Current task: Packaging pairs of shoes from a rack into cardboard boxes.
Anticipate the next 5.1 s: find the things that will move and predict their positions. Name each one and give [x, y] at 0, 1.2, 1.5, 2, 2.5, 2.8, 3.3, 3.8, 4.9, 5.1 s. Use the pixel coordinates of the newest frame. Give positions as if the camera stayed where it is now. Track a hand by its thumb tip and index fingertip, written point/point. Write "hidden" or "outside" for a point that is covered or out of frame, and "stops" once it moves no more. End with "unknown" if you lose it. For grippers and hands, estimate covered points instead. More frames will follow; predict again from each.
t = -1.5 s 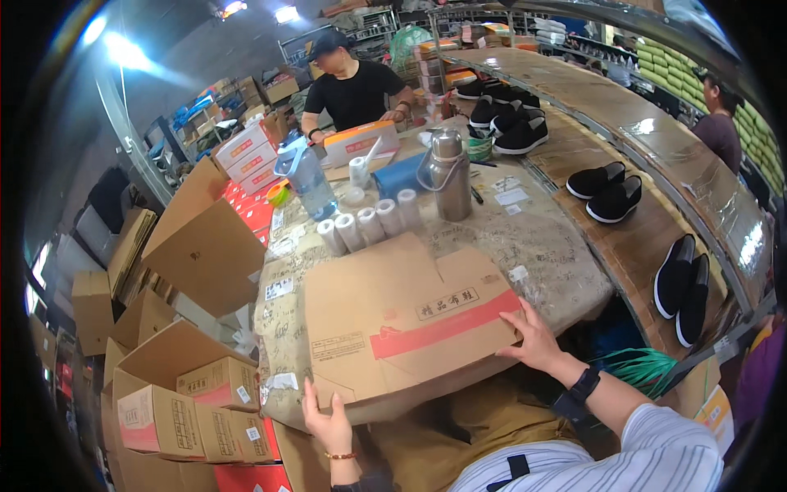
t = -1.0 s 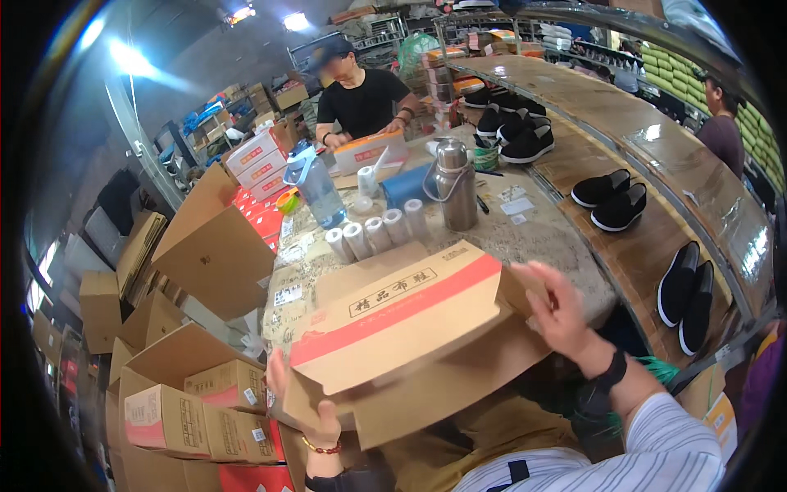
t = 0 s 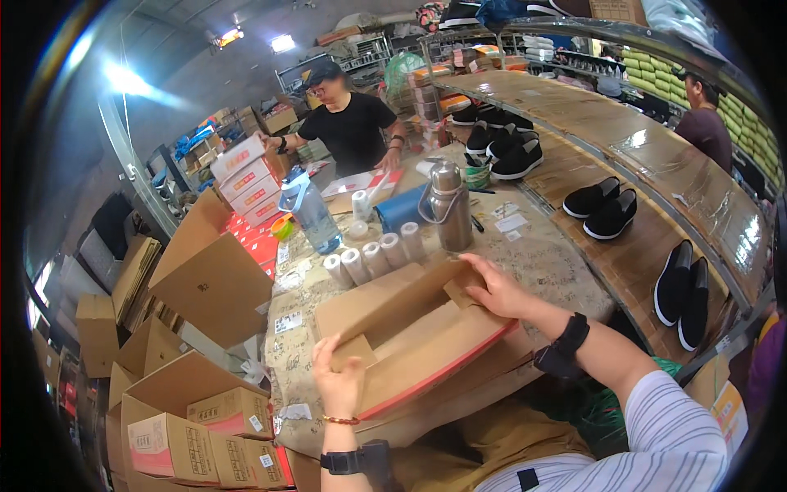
brown shoe box with red stripe: [416, 338] [419, 327] [420, 331] [392, 338] [392, 338] [392, 338] [392, 320] [417, 350] [367, 418] [227, 468]
pair of black cloth shoes: [682, 293] [687, 291] [618, 264] [549, 308] [422, 300] [384, 327] [420, 347] hidden hidden hidden
left hand: [371, 365]/[327, 331] [398, 342]/[378, 318] [389, 346]/[374, 321] [489, 372]/[473, 347] [418, 369]/[412, 347] [415, 375]/[420, 363] [348, 362]/[317, 343] [349, 381]/[353, 364] [331, 488]/[312, 453] outside
right hand: [473, 277]/[471, 249] [683, 271]/[688, 273] [626, 257]/[621, 260] [550, 318]/[536, 307] [470, 303]/[480, 301] [433, 315]/[435, 308] [476, 283]/[479, 277] [477, 332]/[447, 293] [485, 308]/[453, 316] [419, 328]/[401, 316]

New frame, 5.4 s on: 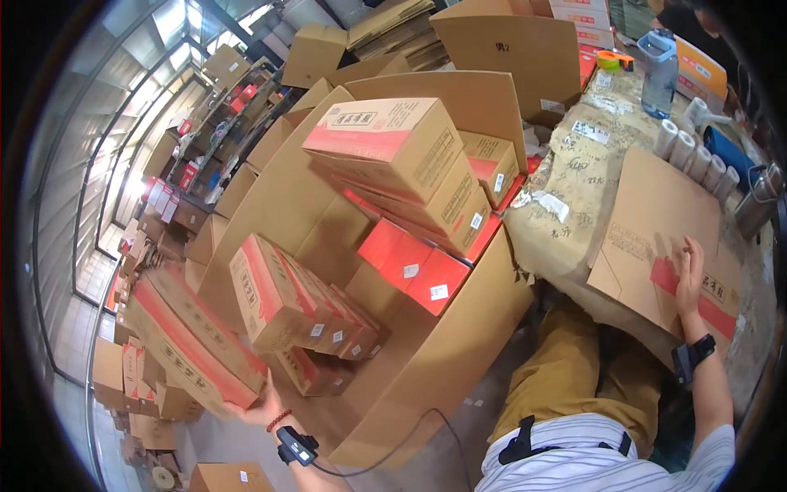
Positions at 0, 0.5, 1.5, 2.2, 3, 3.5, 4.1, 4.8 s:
brown shoe box with red stripe: [197, 338] [313, 376] [318, 373] hidden hidden hidden hidden hidden
brown shoe box with red stripe: [662, 246] [662, 246] [669, 259] [702, 255] [742, 259] [744, 262] [768, 249] [747, 253]
left hand: [222, 402]/[228, 377] [301, 397]/[316, 396] [580, 308]/[581, 286] [597, 271]/[593, 233] [670, 195]/[662, 174] [674, 229]/[668, 169] [714, 215]/[716, 185] [692, 228]/[694, 198]
right hand: [690, 253]/[688, 237] [682, 257]/[683, 245] [703, 294]/[709, 280] [706, 358]/[733, 336] [732, 276]/[736, 259] [771, 270]/[781, 259] [770, 285]/[776, 275] unknown

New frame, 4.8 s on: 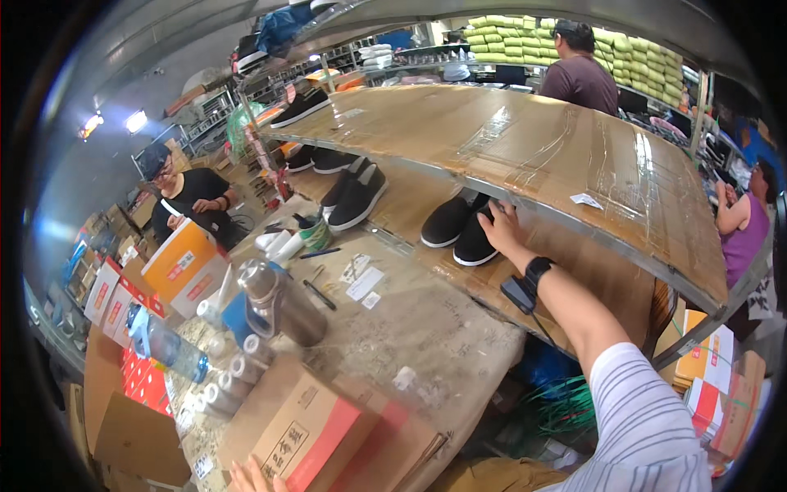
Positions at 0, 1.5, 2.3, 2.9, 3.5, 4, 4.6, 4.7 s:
brown shoe box with red stripe: [301, 433] outside outside [302, 488] outside outside outside outside
pair of black cloth shoes: [465, 228] [434, 401] [299, 475] hidden hidden hidden hidden hidden
left hand: [277, 478]/[251, 458] outside/[358, 480] outside outside outside/[280, 473] outside outside outside
right hand: [478, 217]/[486, 204] [432, 440]/[413, 436] [311, 459]/[316, 451] [331, 374]/[330, 347] [358, 453]/[304, 432] [364, 428]/[340, 405] [344, 461]/[323, 442] [345, 472]/[325, 457]

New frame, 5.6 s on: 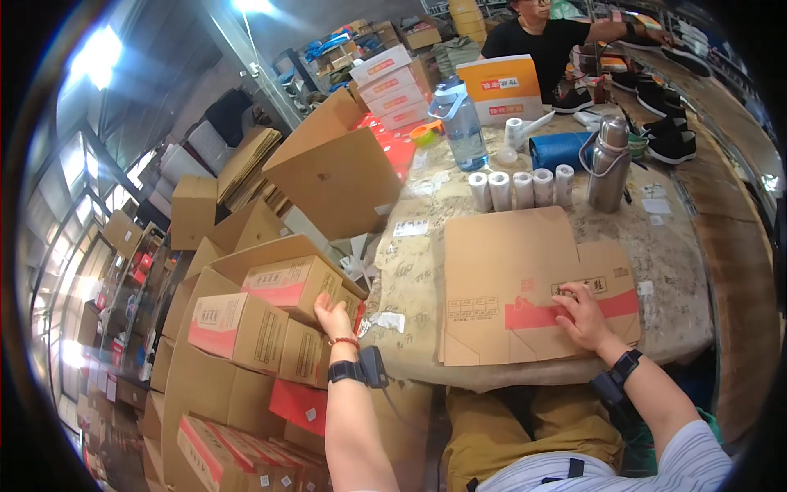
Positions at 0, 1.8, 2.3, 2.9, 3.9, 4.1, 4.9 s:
white label roll: [500, 191] [510, 276] [530, 365] [521, 372] [570, 290] [564, 297] [560, 290]
small white sticker label: hidden hidden hidden hidden [403, 311] [326, 292] [315, 301]
left hand: [343, 299]/[325, 291] [426, 313]/[415, 301] [523, 382]/[507, 346] [492, 374]/[497, 357] [406, 329]/[399, 325] [348, 308]/[339, 295] [443, 313]/[430, 299]
right hand: [559, 319]/[559, 299] [535, 279]/[531, 273] [547, 369]/[534, 339] [535, 379]/[531, 366] [582, 293]/[577, 288] [575, 301]/[571, 296] [570, 295]/[567, 285]

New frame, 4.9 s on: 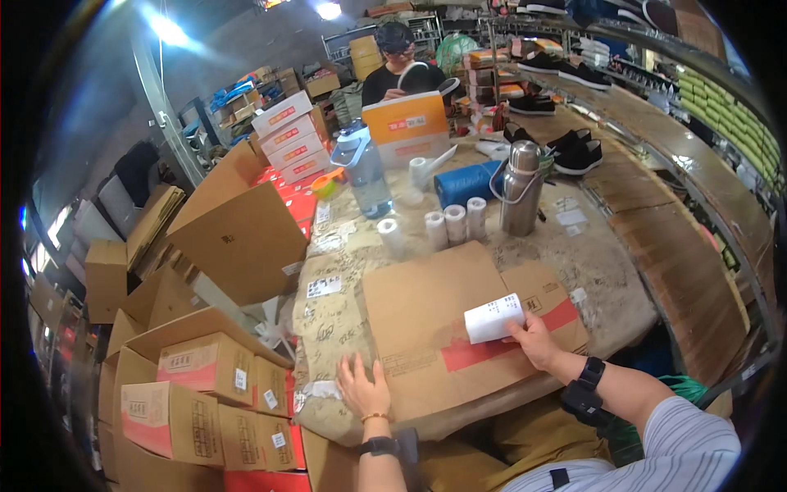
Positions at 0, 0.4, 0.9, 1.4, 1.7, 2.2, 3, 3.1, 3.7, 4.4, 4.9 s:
white label roll: [494, 319] [419, 231] stops
white label roll: [437, 230] [435, 229] [433, 228] [466, 253] [574, 306] [577, 317] [601, 324] [603, 332] [555, 396] [565, 388] hidden
left hand: [376, 367]/[360, 355] [379, 367]/[364, 355] [381, 369]/[367, 355] [376, 368]/[360, 353] [368, 363]/[355, 357] [475, 395]/[470, 379] [439, 478]/[433, 474] [447, 481]/[439, 477] [548, 421]/[534, 390] [545, 395]/[542, 378] [546, 374]/[533, 353]
right hand: [506, 321]/[500, 312] [425, 240]/[426, 229] [426, 224]/[426, 210] [487, 255]/[486, 248] [589, 302]/[586, 296] [592, 319]/[589, 319] [621, 325]/[616, 318] [623, 331]/[620, 322] [563, 412]/[556, 381] [586, 390]/[576, 374] [584, 381]/[579, 371]

